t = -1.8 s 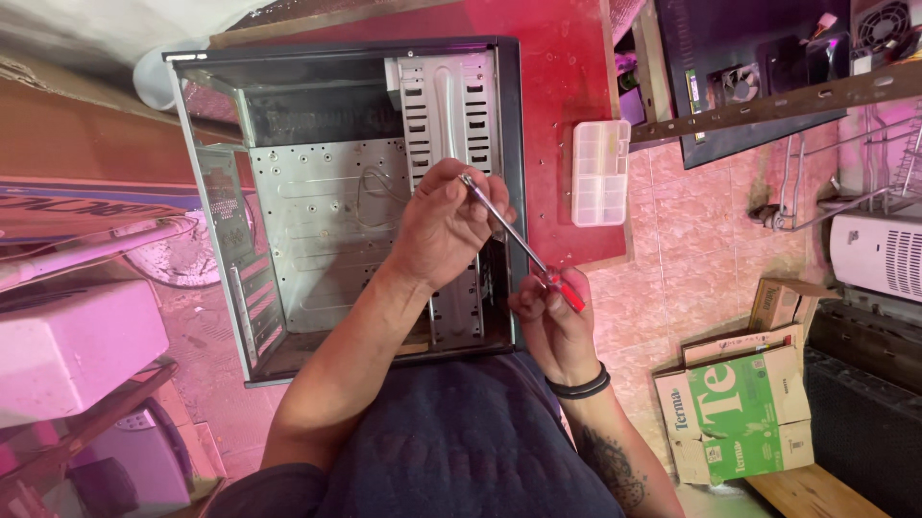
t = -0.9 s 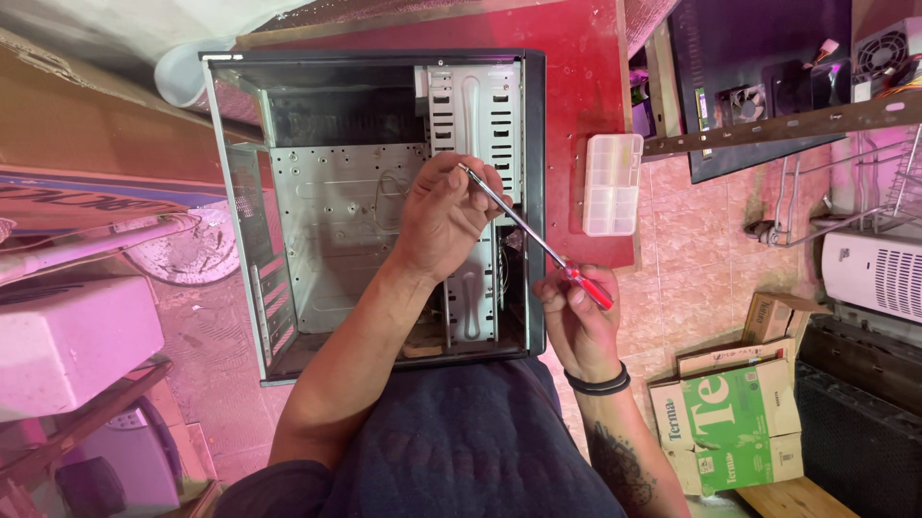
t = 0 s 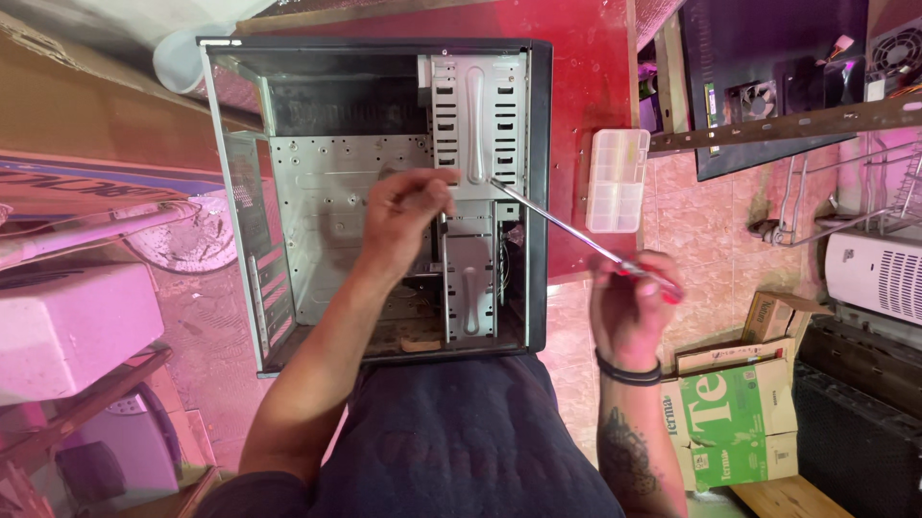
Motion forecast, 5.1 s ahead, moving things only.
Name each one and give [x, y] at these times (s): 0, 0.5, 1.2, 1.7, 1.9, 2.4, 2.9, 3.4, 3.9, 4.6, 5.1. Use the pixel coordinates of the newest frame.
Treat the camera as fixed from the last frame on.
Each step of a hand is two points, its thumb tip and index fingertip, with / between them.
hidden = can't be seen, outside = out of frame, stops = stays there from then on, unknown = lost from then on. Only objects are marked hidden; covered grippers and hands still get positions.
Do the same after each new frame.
red-handled screwdriver: [588, 240] [722, 239] [609, 255] [580, 244] [576, 242] [537, 232] [525, 230] [522, 230] [508, 227] [520, 242] [477, 245]
small metal screw: [493, 181] [589, 206] [499, 236] [482, 225] [479, 225] [453, 220] [446, 220] [444, 221] [440, 220] [445, 220] [426, 217]
left hand: [445, 189]/[458, 174] [409, 228]/[409, 222] [458, 237]/[462, 225] [460, 236]/[465, 228] [461, 237]/[449, 218] [464, 237]/[451, 236] [463, 235]/[461, 229] stops
right hand: [647, 274]/[643, 256] [832, 264]/[793, 252] [660, 258]/[667, 248] [609, 247]/[614, 237] [606, 246]/[612, 234] [554, 232]/[566, 230] [536, 230]/[551, 227] [530, 232]/[546, 227] [499, 229]/[530, 215] [548, 244]/[579, 221] [469, 255]/[465, 251]

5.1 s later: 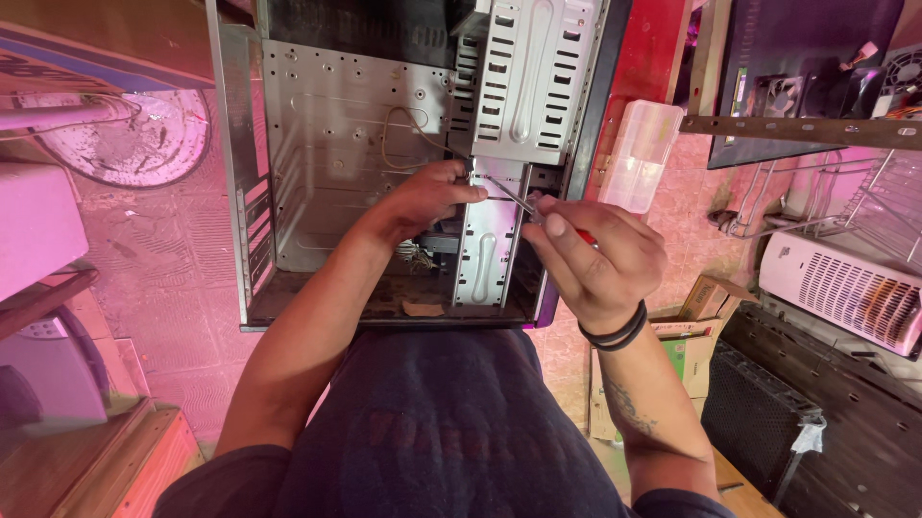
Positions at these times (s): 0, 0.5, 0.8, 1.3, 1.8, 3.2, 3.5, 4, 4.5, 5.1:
red-handled screwdriver: [542, 217] [547, 202] [525, 214] [530, 223] [539, 211] [544, 215] [543, 213] [620, 193] [593, 180] [690, 215]
left hand: [490, 195]/[485, 189] [488, 192]/[481, 184] [491, 194]/[485, 185] [488, 194]/[480, 188] [493, 185]/[482, 187] [473, 186]/[462, 186] [477, 185]/[465, 187] [483, 178]/[467, 183] [486, 174]/[470, 183] [492, 189]/[456, 145]
right hand: [525, 225]/[531, 223] [534, 212]/[553, 191] [531, 241]/[522, 227] [533, 246]/[536, 237] [545, 226]/[537, 220] [555, 238]/[550, 219] [545, 236]/[558, 220] [691, 219]/[698, 194] [662, 193]/[669, 170] [781, 236]/[818, 219]

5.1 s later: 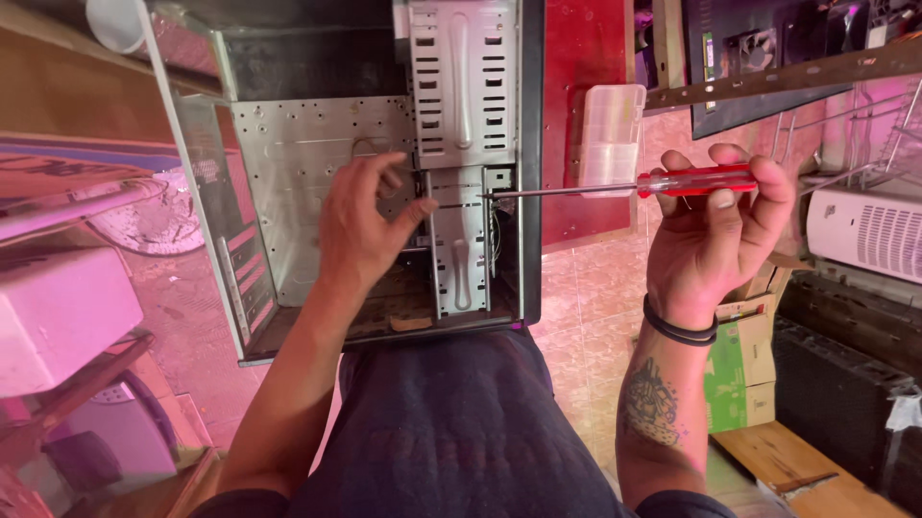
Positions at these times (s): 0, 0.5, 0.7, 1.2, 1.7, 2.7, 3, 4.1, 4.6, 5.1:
red-handled screwdriver: [627, 187] [719, 210] [755, 225] [745, 238] [715, 206] [704, 134] [718, 133] hidden hidden [572, 216]
left hand: [437, 198]/[399, 163] [593, 183]/[601, 166] [584, 124]/[576, 137] [556, 120]/[540, 93] [638, 131]/[600, 105] [607, 131]/[583, 124] [611, 130]/[585, 123] [559, 152]/[549, 164] [449, 138]/[440, 162] [431, 208]/[423, 186]
right hand: [720, 191]/[751, 167] [829, 234]/[870, 218] [859, 255]/[905, 246] [848, 259]/[876, 251] [807, 219]/[834, 208] [773, 136]/[787, 122] [801, 141]/[821, 127] [578, 186]/[597, 163] [478, 168]/[482, 163] [469, 203]/[472, 189]

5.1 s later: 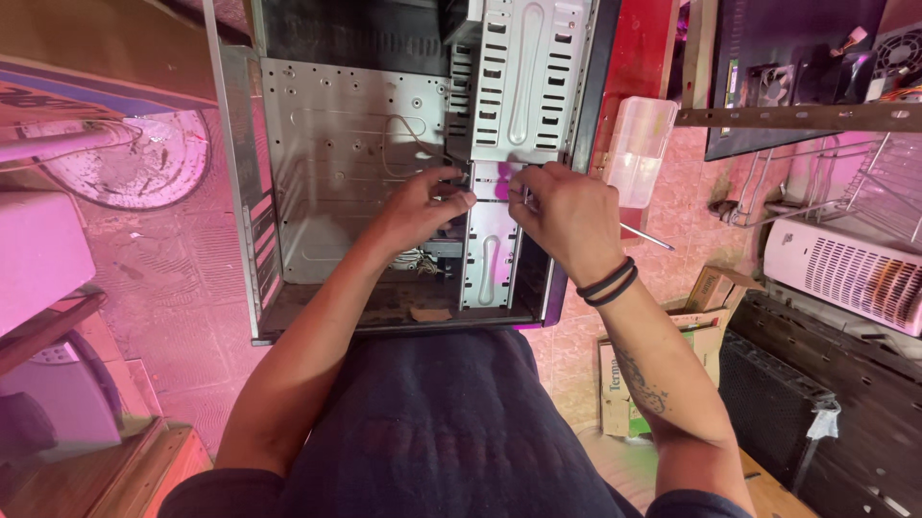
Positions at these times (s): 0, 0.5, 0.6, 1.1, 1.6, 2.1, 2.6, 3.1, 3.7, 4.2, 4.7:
red-handled screwdriver: [628, 229] [628, 229] [628, 229] [628, 229] [628, 229] [628, 229] [628, 229] [601, 223] [564, 216] [554, 205] [550, 212]
left hand: [468, 201]/[456, 175] [486, 185]/[482, 176] [487, 185]/[483, 176] [486, 187]/[484, 176] [484, 187]/[482, 173] [488, 183]/[486, 181] [483, 181]/[482, 181] [483, 180]/[480, 180] stops
right hand: [513, 201]/[517, 188] [495, 188]/[500, 184] [492, 186]/[498, 182] [496, 187]/[499, 176] [495, 188]/[499, 178] [500, 182]/[503, 174] [497, 180]/[499, 172] [561, 188]/[556, 153] [577, 237]/[601, 221] [579, 226]/[592, 209] [573, 234]/[592, 218]

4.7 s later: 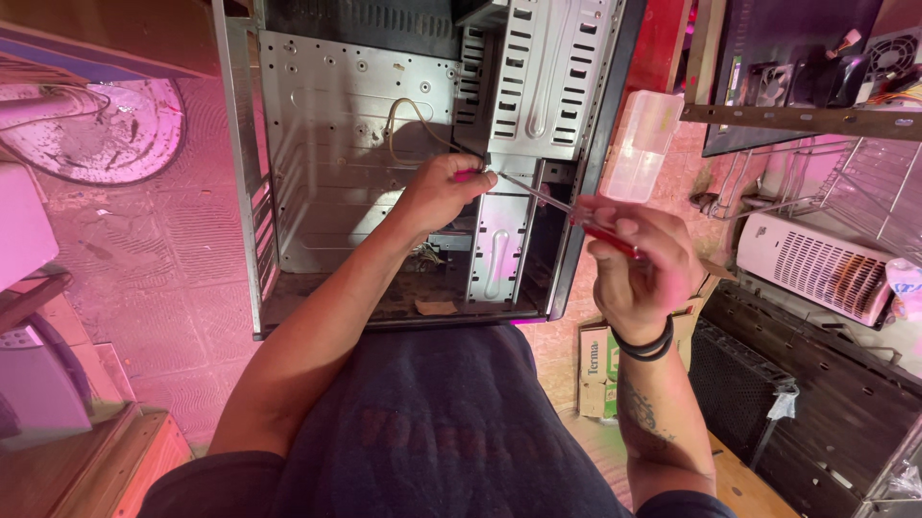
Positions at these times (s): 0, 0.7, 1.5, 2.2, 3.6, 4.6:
red-handled screwdriver: [569, 210] [546, 211] [557, 205] [549, 206] [555, 205] [562, 207]
right hand: [609, 240]/[629, 223] [574, 270]/[585, 225] [567, 229]/[594, 208] [574, 237]/[616, 214] [588, 245]/[642, 194] [552, 231]/[612, 209]

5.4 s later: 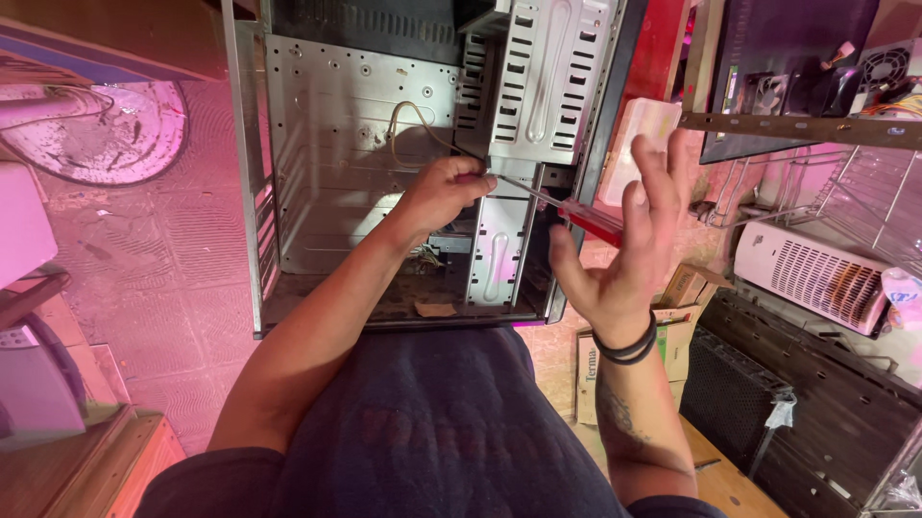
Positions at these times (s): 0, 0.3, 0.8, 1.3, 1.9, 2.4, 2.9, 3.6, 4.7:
right hand: [549, 217]/[616, 181] [540, 220]/[586, 210] [555, 229]/[637, 191] [566, 236]/[605, 195] [538, 215]/[645, 178] [587, 229]/[646, 191] [540, 236]/[564, 190] [579, 224]/[650, 190] [557, 208]/[601, 186]

